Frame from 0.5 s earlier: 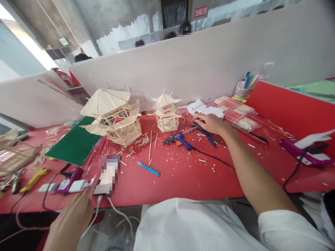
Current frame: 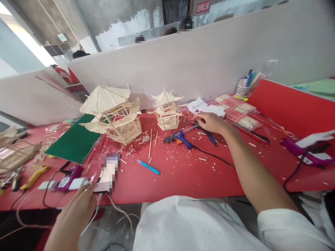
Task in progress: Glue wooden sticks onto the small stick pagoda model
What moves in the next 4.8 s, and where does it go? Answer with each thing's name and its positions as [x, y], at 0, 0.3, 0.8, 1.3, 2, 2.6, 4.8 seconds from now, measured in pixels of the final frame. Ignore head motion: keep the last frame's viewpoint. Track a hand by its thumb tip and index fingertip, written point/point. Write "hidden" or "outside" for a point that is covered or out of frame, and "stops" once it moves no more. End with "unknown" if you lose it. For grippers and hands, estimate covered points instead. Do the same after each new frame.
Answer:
left hand: [91, 190]/[98, 183] [90, 189]/[96, 177] [96, 189]/[105, 174] [92, 190]/[99, 172] [93, 186]/[100, 178] [90, 190]/[97, 185] [93, 191]/[103, 185]

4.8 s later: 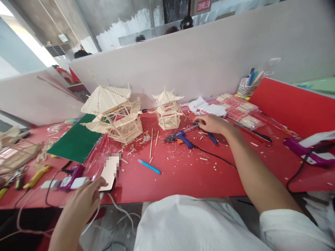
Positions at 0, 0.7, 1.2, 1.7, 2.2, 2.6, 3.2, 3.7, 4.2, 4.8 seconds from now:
left hand: [95, 191]/[104, 185] [97, 178]/[102, 165] [102, 171]/[109, 158] [89, 183]/[99, 173] [89, 188]/[99, 178] [87, 188]/[97, 179] [92, 187]/[102, 179] [88, 188]/[98, 180] [91, 189]/[102, 179] [89, 183]/[97, 173]

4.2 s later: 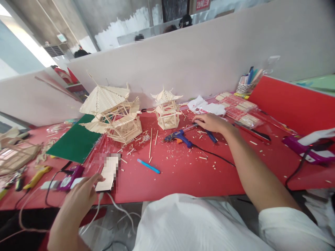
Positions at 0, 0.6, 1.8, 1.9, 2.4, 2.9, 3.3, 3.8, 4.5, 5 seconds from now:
left hand: [90, 190]/[101, 180] [88, 183]/[97, 173] [93, 167]/[96, 159] [106, 153]/[106, 149] [153, 105]/[156, 103] [160, 122]/[160, 114] [164, 120]/[164, 114] [169, 118]/[167, 112] [162, 126]/[162, 116] [156, 125]/[157, 118]
right hand: [196, 122]/[192, 123] [196, 122]/[192, 123] [195, 122]/[192, 123] [196, 122]/[191, 123] [195, 116]/[190, 117] [183, 118]/[179, 111] [179, 117]/[175, 110] [181, 118]/[180, 106] [188, 117]/[185, 106] [187, 125]/[183, 127]

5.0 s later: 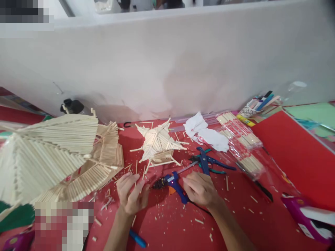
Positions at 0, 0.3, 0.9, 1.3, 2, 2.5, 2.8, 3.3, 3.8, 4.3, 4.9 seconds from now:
blue hot glue gun: [172, 181] [170, 180] [172, 179] [172, 178] [171, 178] [171, 179] [171, 179] [171, 179] [180, 187] [175, 175] [174, 171]
left hand: [143, 182]/[145, 184] [140, 181]/[143, 177] [157, 172]/[161, 163] [161, 169]/[165, 162] [158, 167]/[164, 162] [159, 169]/[165, 165] [162, 195]/[171, 192] [123, 201]/[127, 194] [138, 193]/[142, 194] [143, 193]/[145, 193] [143, 194]/[146, 196]
right hand: [186, 181]/[180, 185] [175, 185]/[177, 186] [173, 194]/[180, 188] [173, 193]/[180, 186] [173, 193]/[179, 185] [173, 193]/[181, 188] [172, 192]/[180, 188] [177, 194]/[182, 193] [174, 209]/[176, 199] [171, 186]/[173, 182] [168, 181]/[169, 180]

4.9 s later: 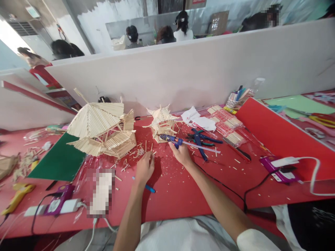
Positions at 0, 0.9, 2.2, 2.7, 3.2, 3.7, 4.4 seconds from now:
blue hot glue gun: [174, 140] [174, 140] [173, 141] [179, 140] [171, 149] [173, 148] [174, 148]
right hand: [169, 142]/[171, 147] [170, 142]/[169, 144] [170, 143]/[171, 145] [175, 143]/[176, 145] [174, 156]/[172, 149] [175, 154]/[175, 151] [176, 154]/[177, 153]

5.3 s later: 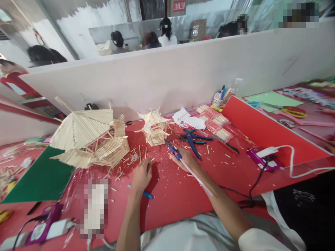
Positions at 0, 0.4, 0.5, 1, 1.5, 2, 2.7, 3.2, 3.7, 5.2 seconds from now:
blue hot glue gun: [174, 151] [175, 150] [174, 149] [178, 156] [174, 158] [174, 156] [174, 153] stops
thin wooden stick: [151, 161] [151, 161] [151, 161] [146, 159] [146, 156] [149, 155] [153, 142] [153, 140] [153, 140] [159, 133]
left hand: [149, 165]/[152, 164] [149, 165]/[152, 164] [149, 165]/[152, 165] [144, 164]/[149, 159] [145, 158]/[147, 156] [149, 156]/[151, 151] [146, 144]/[146, 141] [147, 144]/[147, 143] [147, 144]/[147, 143] [153, 138]/[155, 136]
right hand: [171, 156]/[174, 157] [173, 153]/[175, 154] [172, 152]/[174, 154] [177, 161]/[176, 160] [181, 159]/[174, 154] [157, 153]/[157, 155] [160, 139]/[159, 142] [161, 137]/[157, 139] [160, 135]/[157, 138] [170, 132]/[167, 130]

